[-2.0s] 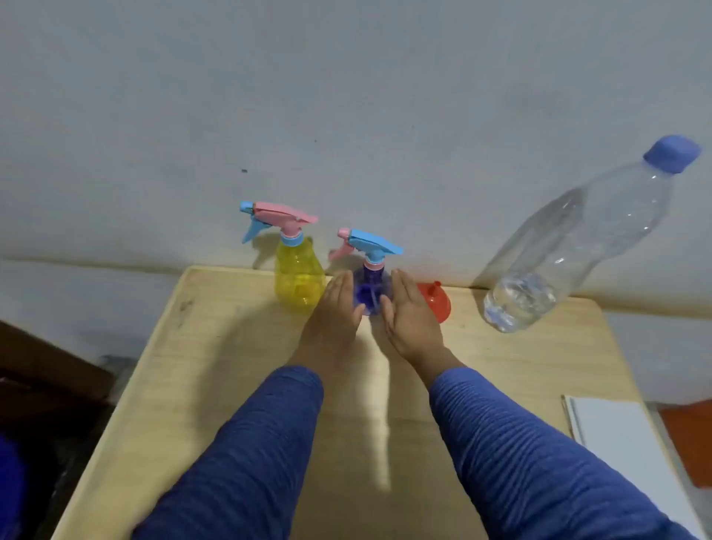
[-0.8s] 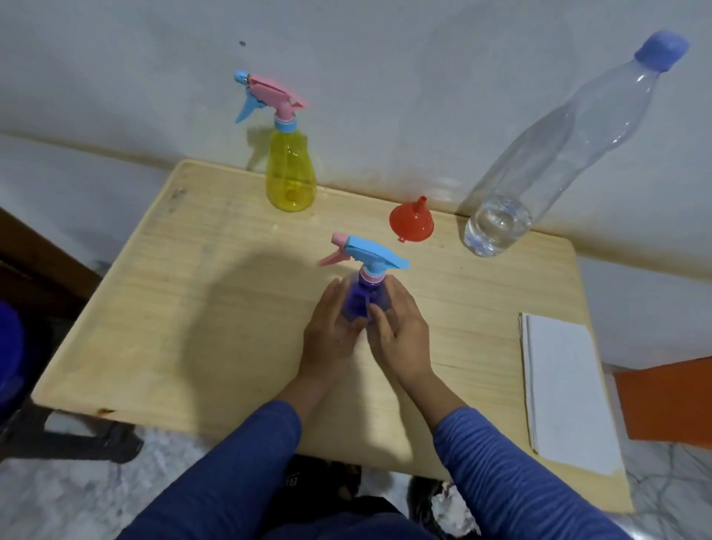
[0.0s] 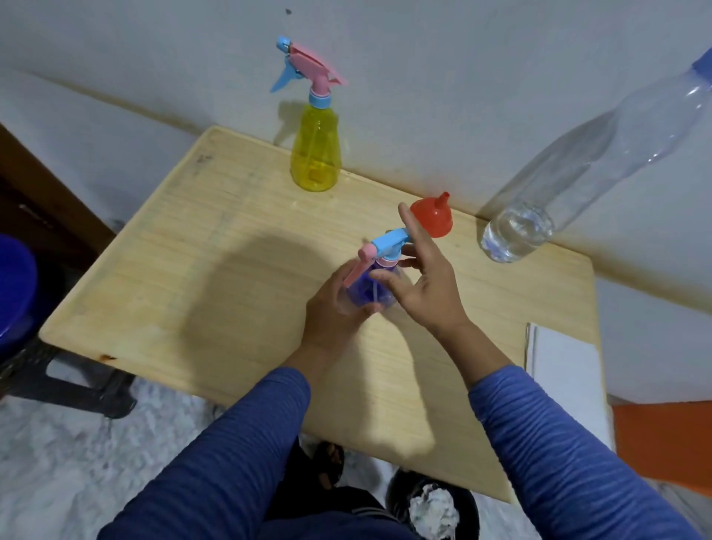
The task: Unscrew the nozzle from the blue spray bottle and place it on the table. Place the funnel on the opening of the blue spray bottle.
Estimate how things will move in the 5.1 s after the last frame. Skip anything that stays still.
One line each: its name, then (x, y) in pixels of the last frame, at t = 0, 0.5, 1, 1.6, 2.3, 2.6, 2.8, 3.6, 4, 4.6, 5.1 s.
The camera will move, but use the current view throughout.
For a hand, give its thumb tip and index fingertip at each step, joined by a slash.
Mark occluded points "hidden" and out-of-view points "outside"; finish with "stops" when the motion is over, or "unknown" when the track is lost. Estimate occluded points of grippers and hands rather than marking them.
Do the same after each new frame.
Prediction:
blue spray nozzle with pink trigger: (384, 247) (400, 248) (404, 245) (380, 130) (391, 241) (377, 244) stops
red funnel: (432, 216) (432, 216) (432, 216) (432, 216) (432, 216) (432, 216) (431, 215) (451, 210) (438, 218) (406, 233) (394, 241)
right hand: (375, 266)/(400, 208) (392, 265)/(401, 206) (398, 263)/(387, 209) (379, 164)/(395, 83) (400, 250)/(404, 218) (422, 223)/(446, 204) (416, 223)/(456, 204) (453, 212)/(471, 182) (443, 231)/(458, 182) (414, 262)/(411, 229) (410, 270)/(398, 244)

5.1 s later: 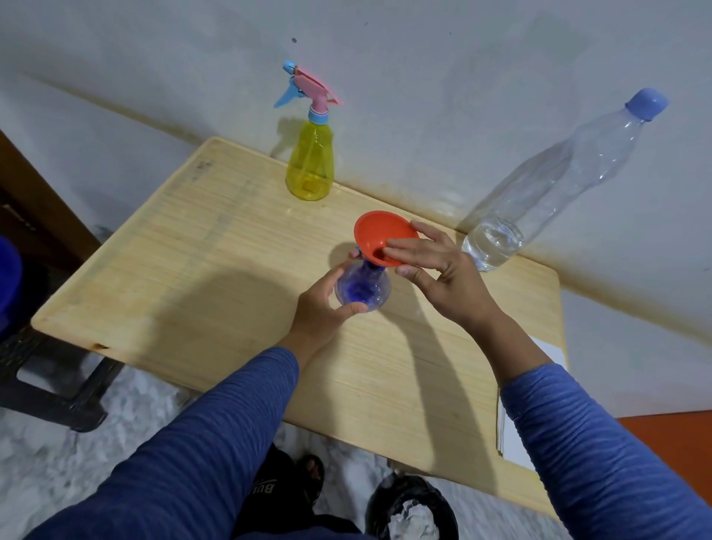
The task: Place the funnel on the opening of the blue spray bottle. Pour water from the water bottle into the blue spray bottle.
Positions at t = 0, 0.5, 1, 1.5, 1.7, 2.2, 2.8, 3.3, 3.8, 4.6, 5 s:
clear plastic water bottle: (558, 187) (558, 187) (558, 187) (558, 187) (558, 187) (577, 200) (616, 245) (557, 310) (573, 312) (585, 315) (579, 316)
blue bottle cap: (646, 105) (646, 105) (646, 105) (646, 105) (646, 105) (655, 113) outside (689, 222) (694, 226) (710, 223) outside
left hand: (367, 306)/(353, 259) (324, 269)/(310, 237) (407, 144)/(395, 117) (640, 108)/(681, 17) (632, 152)/(667, 60) (600, 193)/(618, 110) (631, 241)/(664, 132) (575, 308)/(619, 207) (620, 297)/(653, 215) (621, 300)/(639, 216) (604, 293)/(622, 215)
right hand: (398, 265)/(387, 243) (439, 225)/(448, 205) (525, 176)/(553, 169) (688, 100)/outside (654, 110)/(697, 65) (634, 124)/(658, 101) (701, 139)/outside (646, 220)/(707, 206) (671, 231)/(679, 204) (687, 232)/(695, 182) (690, 232)/(711, 190)

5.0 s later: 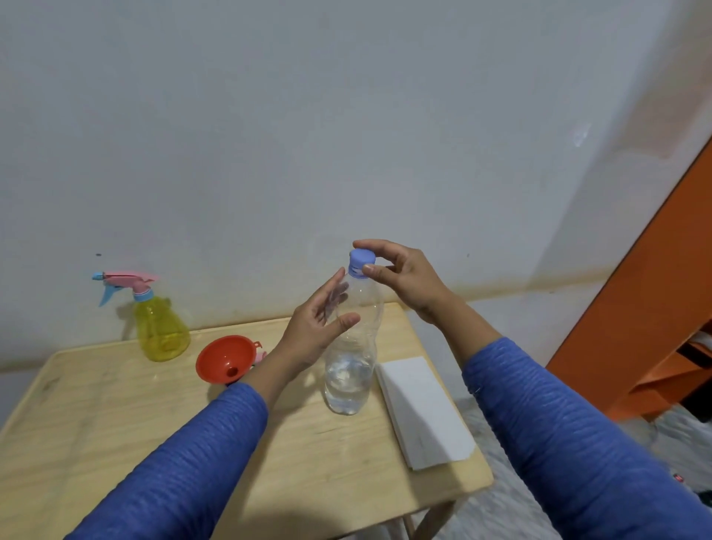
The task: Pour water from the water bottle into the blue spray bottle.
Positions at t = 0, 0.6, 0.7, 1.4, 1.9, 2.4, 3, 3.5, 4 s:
blue spray bottle body: (251, 406) (251, 406) (251, 406) (251, 406) (251, 406) (246, 392) (251, 396) stops
clear plastic water bottle: (354, 338) (354, 334) (354, 332) (355, 330) (325, 334) (329, 370) (349, 369) (346, 361) (343, 353)
blue bottle cap: (362, 261) (411, 381) (410, 394) (405, 400) (403, 405) stops
left hand: (358, 317)/(341, 269) (353, 315)/(337, 271) (351, 313)/(336, 270) (356, 312)/(339, 272) (301, 372)/(270, 348) (254, 399)/(216, 384) (249, 403)/(224, 392) stops
right hand: (362, 266)/(354, 244) (404, 389)/(410, 374) (403, 401)/(408, 386) (347, 353)/(395, 287) (298, 343)/(332, 270) (297, 382)/(275, 298) (312, 386)/(260, 322) (315, 378)/(261, 322) (316, 373)/(260, 323)

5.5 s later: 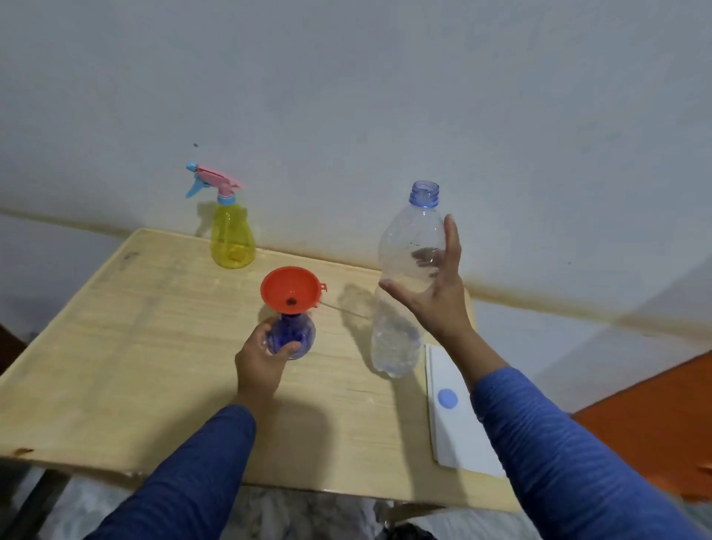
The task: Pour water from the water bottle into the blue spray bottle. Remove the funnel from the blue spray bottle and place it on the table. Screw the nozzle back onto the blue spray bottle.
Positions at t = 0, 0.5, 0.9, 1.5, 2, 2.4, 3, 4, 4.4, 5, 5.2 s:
red funnel: (291, 291) (291, 291) (291, 291) (296, 287) (294, 285) (295, 285) (310, 282) (351, 383) (348, 389) stops
left hand: (299, 343)/(280, 322) (297, 347)/(278, 322) (285, 347)/(278, 326) stops
right hand: (380, 281)/(446, 215) (385, 285)/(463, 248) (367, 326)/(419, 310) (292, 310)/(300, 296) (296, 307)/(302, 294) (297, 307)/(305, 293) (309, 307)/(318, 294) (359, 401)/(384, 385) (329, 323)/(334, 310) (306, 303)/(303, 285) (309, 295)/(306, 276)

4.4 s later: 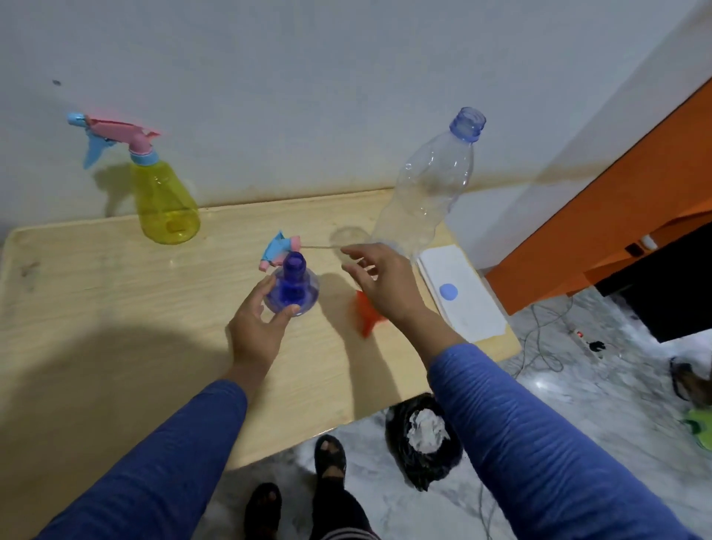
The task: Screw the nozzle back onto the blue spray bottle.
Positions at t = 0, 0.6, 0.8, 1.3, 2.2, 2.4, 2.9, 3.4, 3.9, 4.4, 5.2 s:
blue spray nozzle with pink trigger: (277, 248) (277, 250) (277, 244) (286, 94) (303, 219) (308, 185) (298, 168) (293, 187) (293, 243) (287, 244) (285, 250)
right hand: (347, 265)/(343, 251) (291, 253)/(277, 235) (291, 244)/(277, 224) (293, 128)/(317, 59) (300, 245)/(309, 210) (302, 213)/(316, 177) (289, 196)/(304, 155) (291, 214)/(300, 174) (290, 268)/(293, 215) (288, 264)/(278, 223) (284, 274)/(277, 222)

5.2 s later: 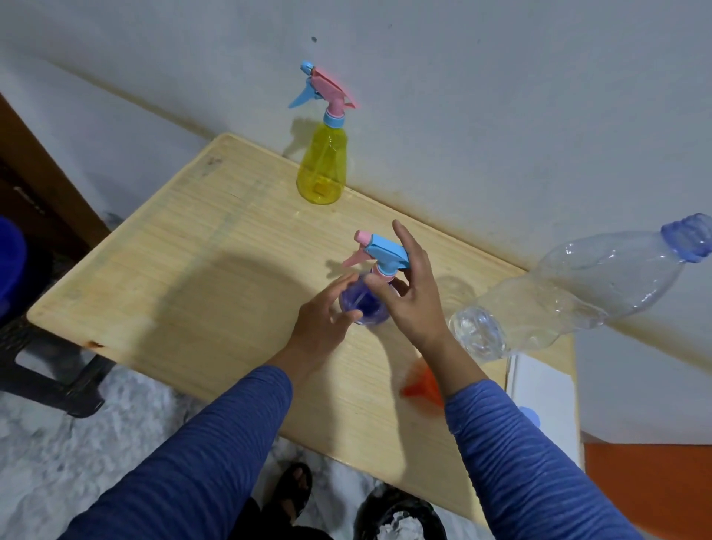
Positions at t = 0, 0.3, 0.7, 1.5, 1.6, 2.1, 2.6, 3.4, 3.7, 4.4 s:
blue spray bottle body: (365, 301) (366, 301) (366, 300) (366, 300) (364, 300) (371, 302) (361, 342) (377, 345) (354, 326) (348, 317)
blue spray nozzle with pink trigger: (384, 253) (386, 253) (386, 254) (387, 253) (385, 249) (380, 251) (358, 248) (351, 256) (357, 239) (368, 271)
left hand: (362, 308)/(357, 276) (360, 311)/(356, 277) (361, 311)/(357, 278) (360, 312)/(356, 277) (356, 311)/(356, 274) (357, 310)/(354, 274) (239, 297)/(210, 274) (235, 302)/(198, 279) (235, 303)/(200, 278) (325, 321)/(318, 283)
right hand: (368, 274)/(395, 224) (364, 276)/(389, 228) (366, 274)/(391, 227) (378, 272)/(397, 220) (378, 271)/(397, 220) (366, 275)/(391, 224) (340, 243)/(326, 231) (339, 270)/(320, 255) (337, 251)/(321, 232) (345, 315)/(369, 284)

